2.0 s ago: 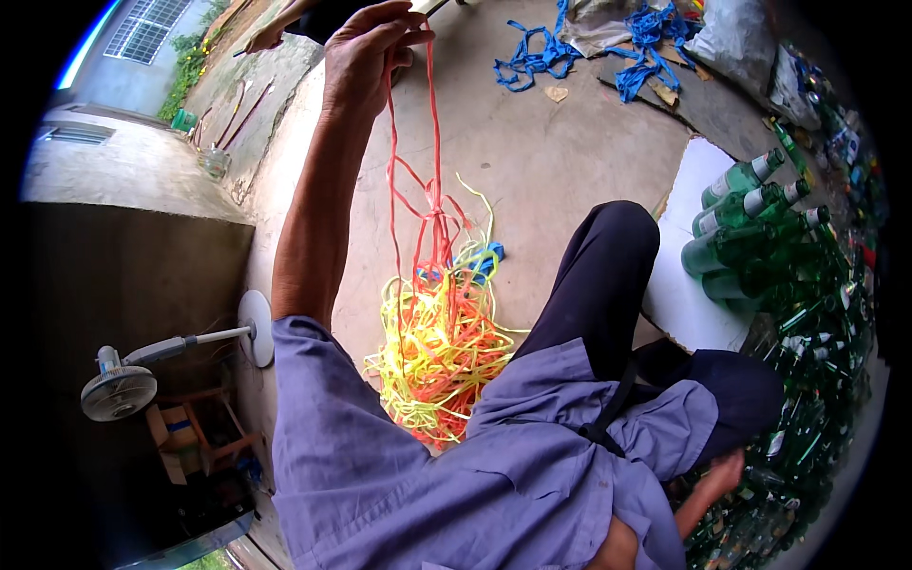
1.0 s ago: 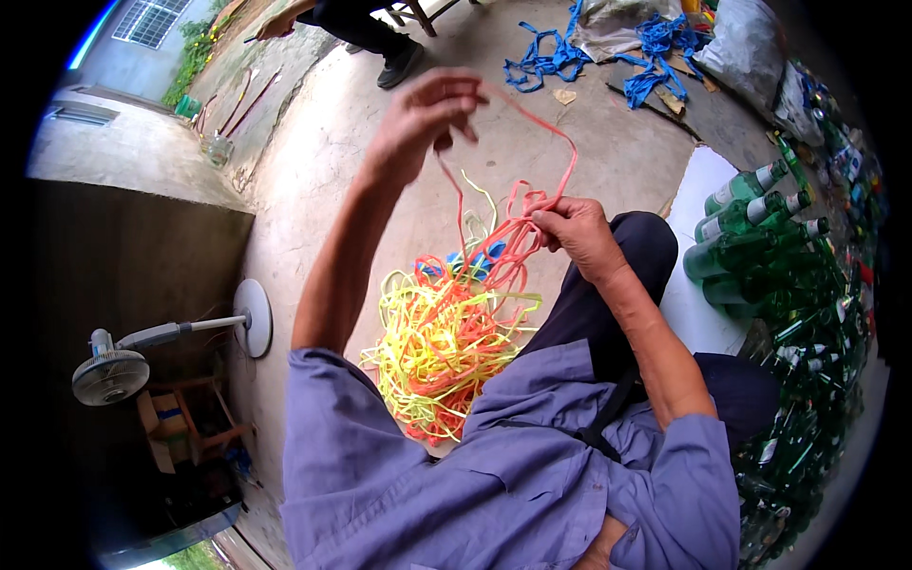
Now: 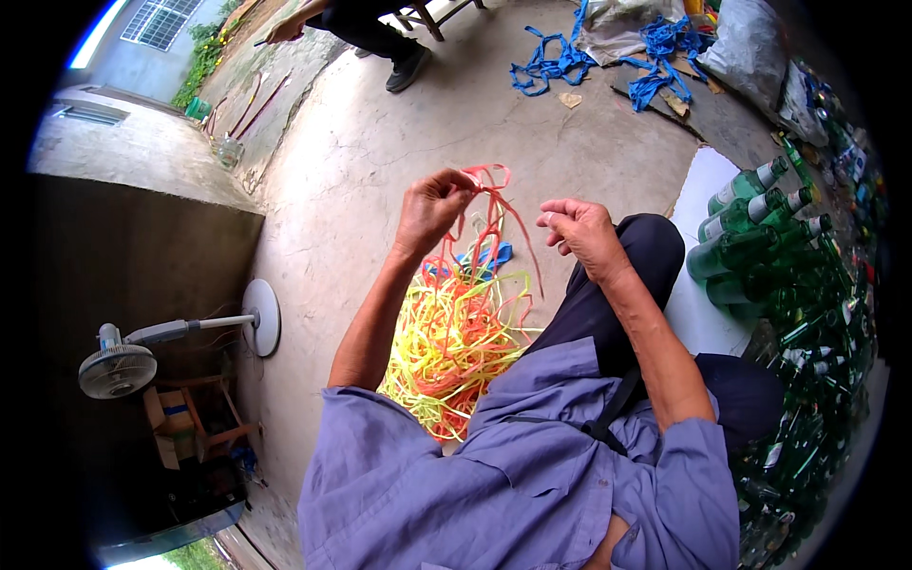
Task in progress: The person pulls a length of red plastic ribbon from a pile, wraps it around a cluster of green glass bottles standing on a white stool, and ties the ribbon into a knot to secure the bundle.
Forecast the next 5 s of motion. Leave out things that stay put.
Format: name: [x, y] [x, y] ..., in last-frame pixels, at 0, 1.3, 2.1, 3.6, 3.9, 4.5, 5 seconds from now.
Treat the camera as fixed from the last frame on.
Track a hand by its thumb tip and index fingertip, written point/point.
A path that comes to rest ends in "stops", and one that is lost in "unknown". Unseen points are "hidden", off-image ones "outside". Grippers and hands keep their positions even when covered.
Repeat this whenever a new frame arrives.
red plastic ribbon: [489, 191] [487, 197] [454, 210] [388, 160] [409, 113] [595, 133] [655, 162]
left hand: [468, 192]/[473, 188] [472, 184]/[476, 183] [400, 195]/[410, 185] [272, 106]/[271, 83] [293, 19]/outside outside [519, 67]/[534, 51]
right hand: [546, 216]/[542, 207] [507, 257]/[505, 262] [522, 252]/[537, 262] [547, 276]/[548, 275] [537, 266]/[540, 265] [522, 154]/[535, 127] [704, 30]/[686, 8]

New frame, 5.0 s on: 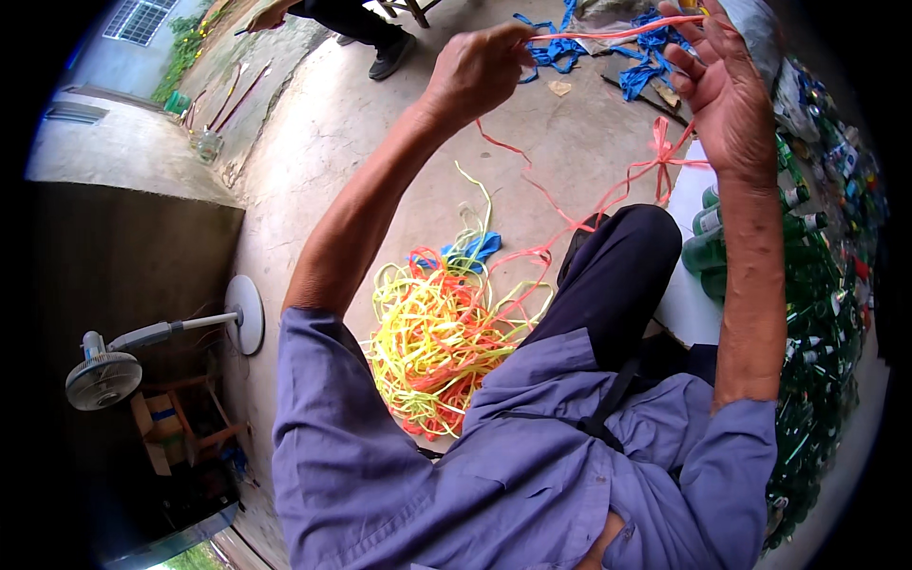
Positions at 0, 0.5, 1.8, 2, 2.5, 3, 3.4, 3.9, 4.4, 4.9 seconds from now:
red plastic ribbon: [663, 157] [656, 153] [536, 235] [538, 226] [536, 228] [544, 226] [539, 222] [551, 221] stops
left hand: [522, 52]/[538, 37] [558, 260]/[559, 243] [534, 210]/[545, 241] [531, 214]/[542, 245] [519, 236]/[518, 235] [520, 227]/[524, 223] [496, 204]/[491, 192] [528, 242]/[531, 206] [532, 237]/[538, 220] [531, 223]/[538, 229]
right hand: [725, 30]/[702, 6] [701, 33]/outside [544, 199]/[531, 196] [547, 223]/[544, 233] [561, 214]/[567, 227] [559, 214]/[567, 227] [563, 205]/[567, 216] [566, 196]/[569, 206] stops

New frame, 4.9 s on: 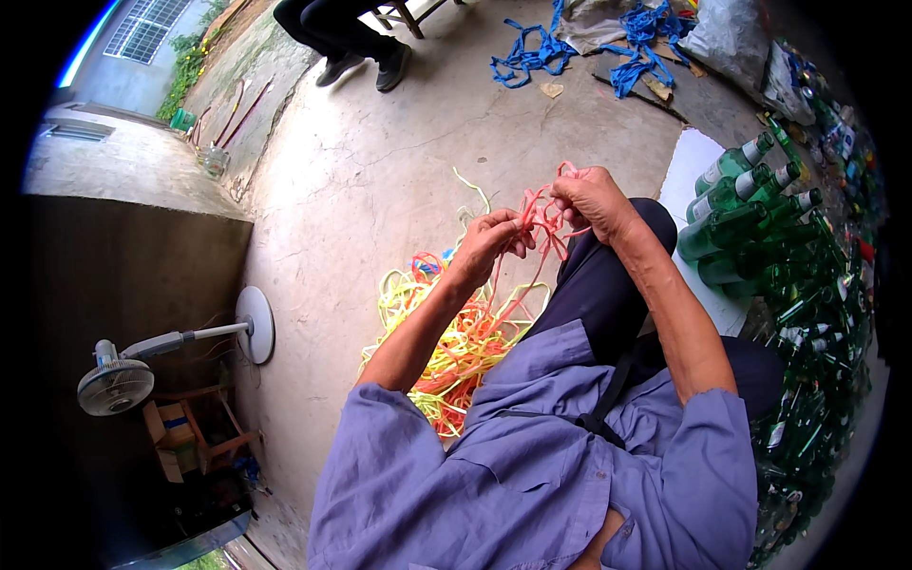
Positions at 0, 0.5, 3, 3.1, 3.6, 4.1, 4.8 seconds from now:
red plastic ribbon: [539, 217] [544, 217] [723, 64] [720, 45] [797, 58] hidden [864, 245]
left hand: [519, 222]/[527, 227] [524, 232]/[524, 234] [418, 221]/[441, 231] [415, 216]/[438, 221] [503, 133]/[523, 143] [753, 45]/[754, 49] [696, 40]/[709, 68]

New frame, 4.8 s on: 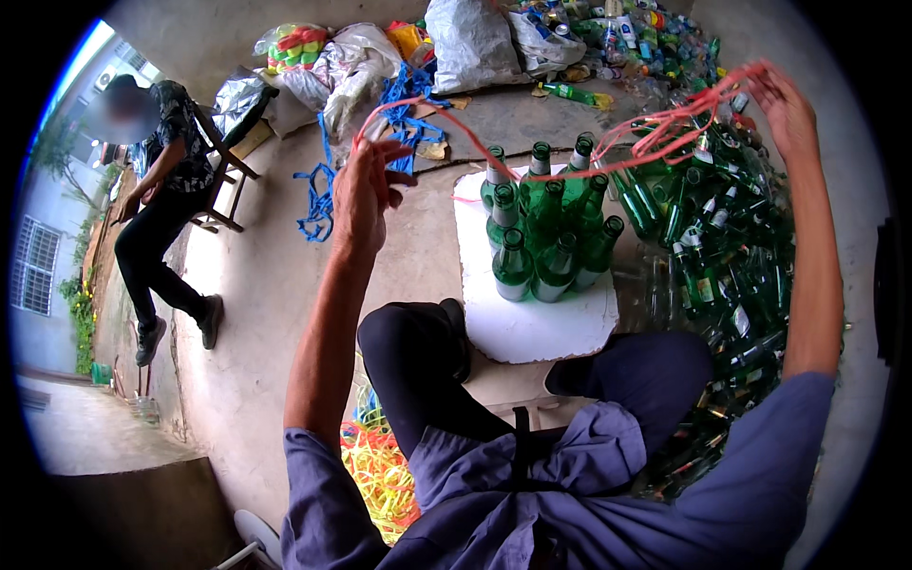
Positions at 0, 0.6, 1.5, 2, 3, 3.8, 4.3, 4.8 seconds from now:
red plastic ribbon: [663, 131] [671, 135] [638, 160] [730, 194] [615, 319] [583, 331] [584, 328] [565, 326]
left hand: [365, 140]/[401, 146] [453, 186]/[468, 192] [437, 93]/[443, 102] [720, 31]/[728, 48] [621, 323]/[626, 331] [571, 346]/[577, 338] [528, 322]/[539, 329] [447, 337]/[440, 303]
right hand: [774, 75]/[760, 61] [813, 95]/[800, 78] [760, 132]/[747, 117] [823, 217]/[818, 205] [629, 319]/[621, 312] [596, 330]/[596, 321] [597, 335]/[600, 324] [608, 334]/[606, 338]

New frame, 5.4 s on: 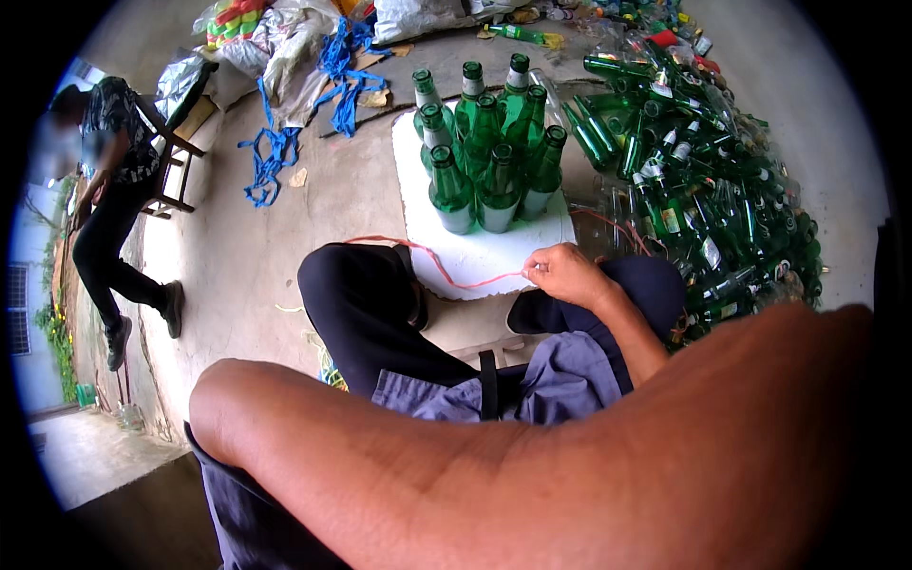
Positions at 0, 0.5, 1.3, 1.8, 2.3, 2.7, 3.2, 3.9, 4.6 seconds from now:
red plastic ribbon: [492, 281] [498, 281] [508, 261] [599, 305] [633, 483] [646, 494] [761, 231] [676, 497] [600, 251]
left hand: [655, 482]/[680, 459] [634, 537]/[646, 507] outside/[363, 82] unknown
right hand: [529, 271]/[530, 270] [527, 272]/[529, 272] [539, 264]/[544, 254] [641, 418]/[678, 197] [719, 417]/[749, 162] [763, 368]/[765, 140] [754, 314]/[757, 139] [781, 271]/[770, 114] [657, 116]/[658, 101]

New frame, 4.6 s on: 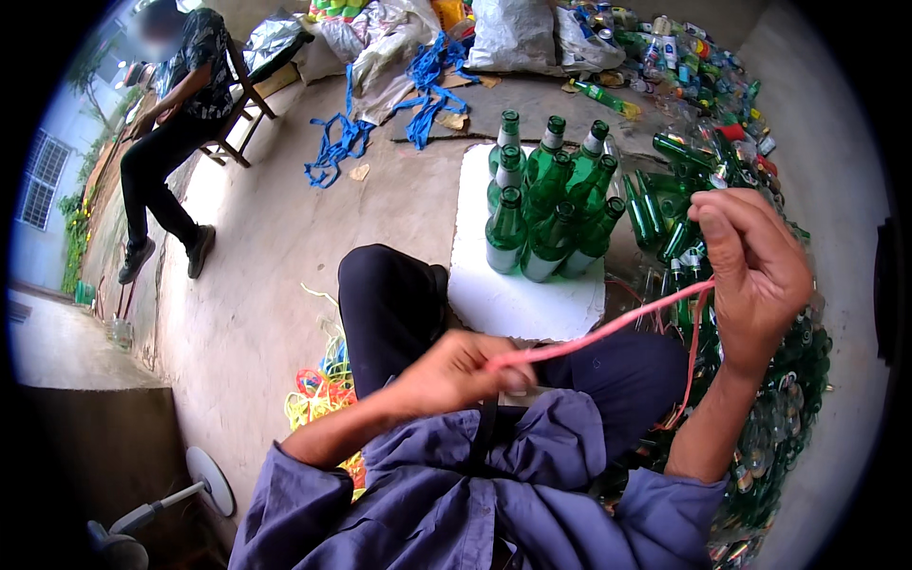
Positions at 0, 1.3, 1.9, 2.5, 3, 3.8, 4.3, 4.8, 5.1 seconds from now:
red plastic ribbon: [627, 318] [445, 269] [455, 309] [488, 270] [545, 291] [540, 288] [531, 296] [536, 298] [544, 310]
left hand: [520, 383]/[527, 379] [465, 216]/[469, 220] [473, 253]/[478, 258] [491, 280]/[493, 288] [500, 288]/[503, 297] [511, 287]/[512, 293] [515, 281]/[520, 290] [514, 278]/[513, 286] [513, 277]/[513, 285]
right hand: [704, 211]/[708, 196] [603, 212]/[600, 220] [600, 245]/[596, 250] [558, 298]/[554, 303] [523, 311]/[525, 312] [516, 306]/[515, 308] [518, 304]/[507, 305] [569, 328]/[569, 331] [662, 309]/[661, 310]

